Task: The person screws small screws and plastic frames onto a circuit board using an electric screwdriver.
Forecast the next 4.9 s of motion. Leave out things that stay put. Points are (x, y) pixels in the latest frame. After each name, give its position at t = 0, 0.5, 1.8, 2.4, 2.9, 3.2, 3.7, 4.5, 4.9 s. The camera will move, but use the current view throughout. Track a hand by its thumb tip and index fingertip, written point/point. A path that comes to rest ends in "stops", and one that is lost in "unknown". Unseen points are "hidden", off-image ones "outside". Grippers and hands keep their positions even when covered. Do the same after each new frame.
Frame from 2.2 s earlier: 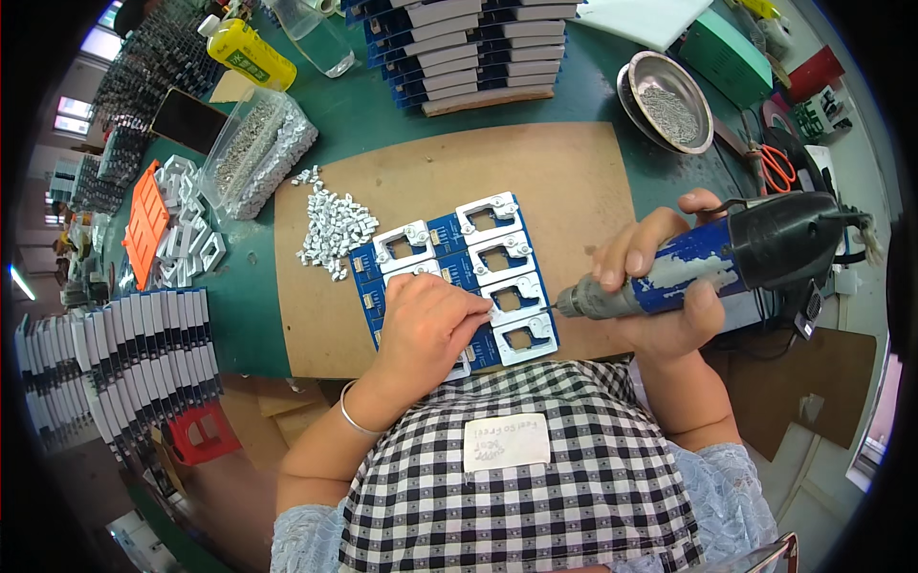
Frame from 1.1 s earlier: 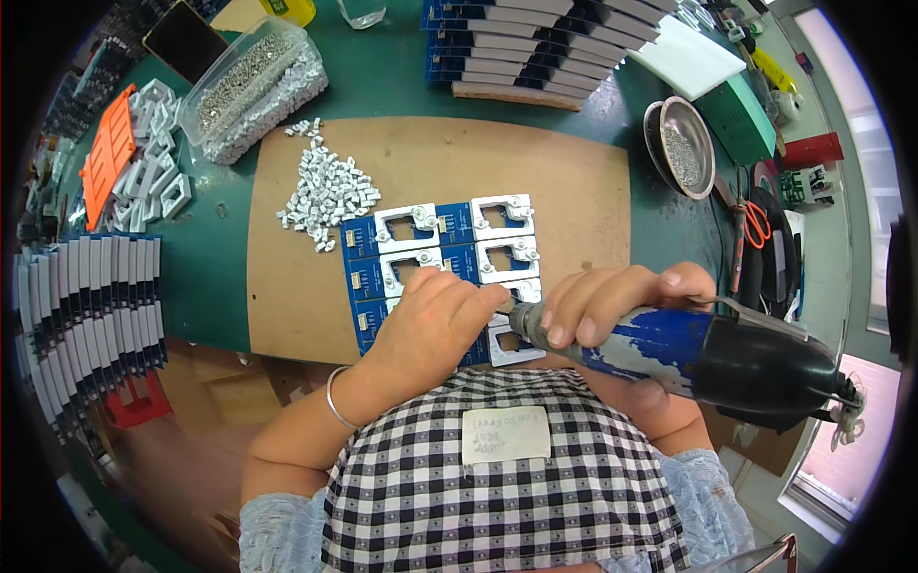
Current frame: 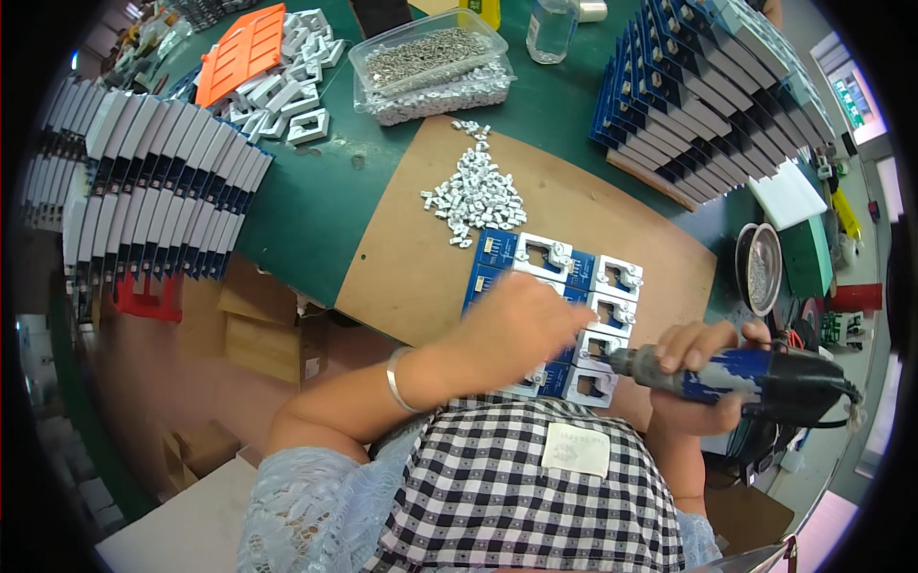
blue and black electric screwdriver: (739, 378) (744, 400) (767, 411) (770, 399) (768, 399) (757, 387) (753, 344) (770, 388) (765, 398)
left hand: (554, 323)/(577, 311) (417, 191)/(420, 183) (586, 347)/(604, 347) (588, 349)/(602, 339) (593, 353)/(602, 342) (596, 351)/(602, 340) (580, 332)/(588, 320) (509, 275)/(517, 264) (591, 354)/(611, 352)
right hand: (734, 420)/(754, 323) (745, 427)/(760, 343) (762, 428)/(768, 356) (727, 422)/(762, 331) (712, 426)/(754, 335) (696, 405)/(736, 337) (742, 368)/(750, 291) (771, 405)/(774, 335) (766, 413)/(769, 347)

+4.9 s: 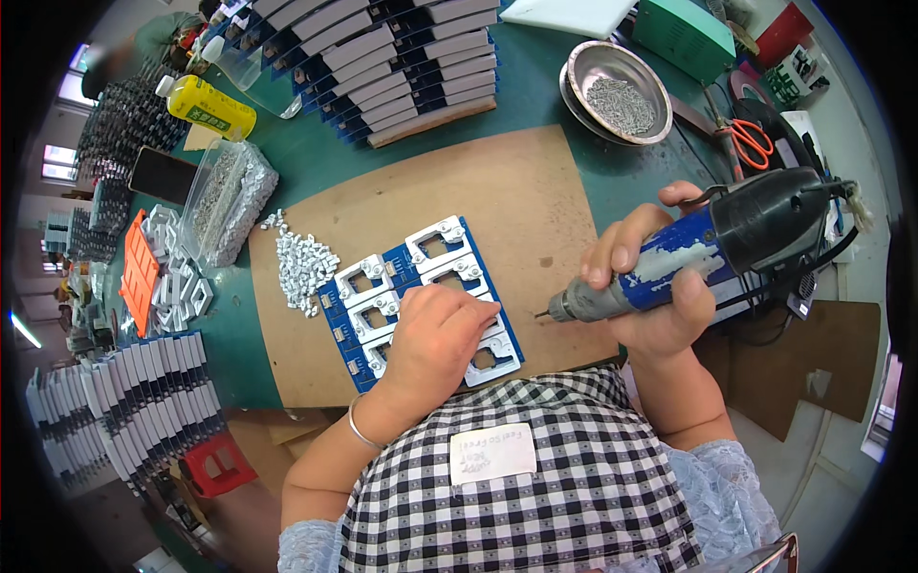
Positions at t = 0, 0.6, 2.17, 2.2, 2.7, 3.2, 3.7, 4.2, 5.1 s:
blue and black electric screwdriver: (693, 252) (684, 260) (625, 233) (631, 230) (657, 303) (645, 369) (608, 405) (579, 442) (511, 406)
left hand: (480, 322)/(490, 311) (485, 326)/(496, 313) (318, 300)/(313, 293) (307, 301)/(303, 295) (297, 312)/(292, 310) (461, 372)/(465, 367) (463, 377)/(470, 372) (466, 374)/(478, 359) (475, 371)/(478, 355)
right hand: (698, 277)/(657, 179) (671, 302)/(644, 182) (653, 259)/(593, 148) (664, 248)/(605, 144) (673, 350)/(631, 194) (635, 418)/(612, 255) (599, 473)/(574, 288) (537, 497)/(524, 351) (502, 462)/(477, 324)

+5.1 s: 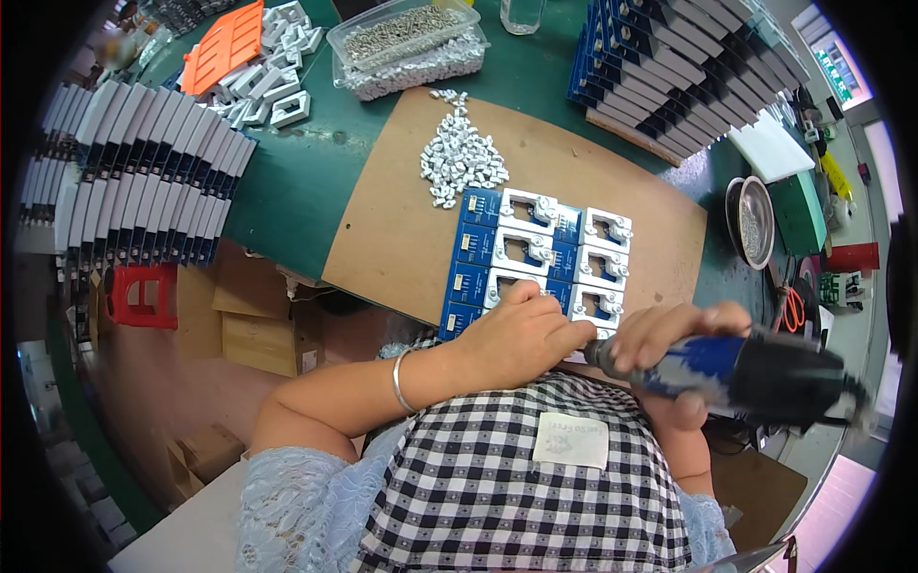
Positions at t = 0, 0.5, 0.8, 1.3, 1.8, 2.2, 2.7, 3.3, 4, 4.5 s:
blue and black electric screwdriver: (719, 371) (738, 370) (762, 373) (768, 386) (771, 387) (762, 393) (753, 398) (733, 389) (748, 362) (747, 386)
left hand: (560, 350)/(577, 337) (434, 202)/(434, 192) (416, 200)/(417, 192) (572, 331)/(584, 325) (574, 333)/(586, 327) (580, 336)/(588, 330) (582, 340)/(590, 333) (581, 340)/(590, 332) (435, 209)/(435, 205) (436, 234)/(441, 226)
right hand: (684, 417)/(712, 309) (736, 400)/(751, 303) (757, 402)/(761, 304) (764, 407)/(769, 322) (757, 407)/(765, 322) (707, 408)/(748, 328) (676, 415)/(743, 327) (651, 412)/(718, 338) (754, 390)/(765, 296) (741, 427)/(769, 327)

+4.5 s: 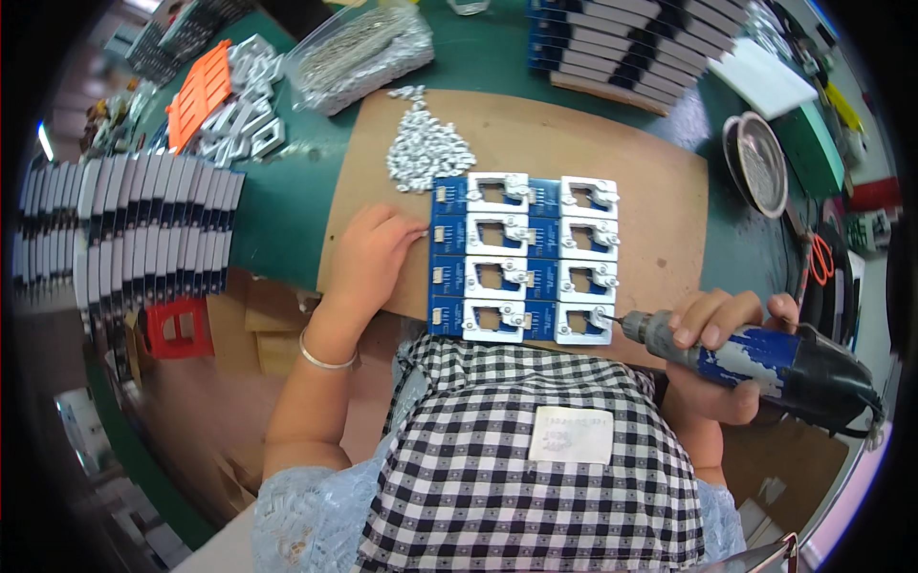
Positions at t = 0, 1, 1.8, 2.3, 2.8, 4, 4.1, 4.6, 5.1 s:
blue and black electric screwdriver: (756, 361) (792, 360) (783, 397) (764, 391) (740, 379) (771, 358) (766, 364) (761, 340) (765, 310)
blue circuit board with eight white frames: (525, 259) (525, 259) (525, 259) (525, 259) (525, 259) outside outside outside hidden
left hand: (412, 234)/(416, 226) (577, 324)/(592, 320) (578, 325)/(589, 318) (585, 327)/(590, 322) (574, 330)/(581, 321) unknown
right hand: (749, 414)/(779, 284) (787, 381)/(792, 286) (743, 423)/(779, 319) (678, 404)/(741, 315) (634, 417)/(698, 308) (754, 364)/(777, 300) (750, 369)/(778, 303) (759, 353)/(783, 277) (775, 320)/(779, 247)

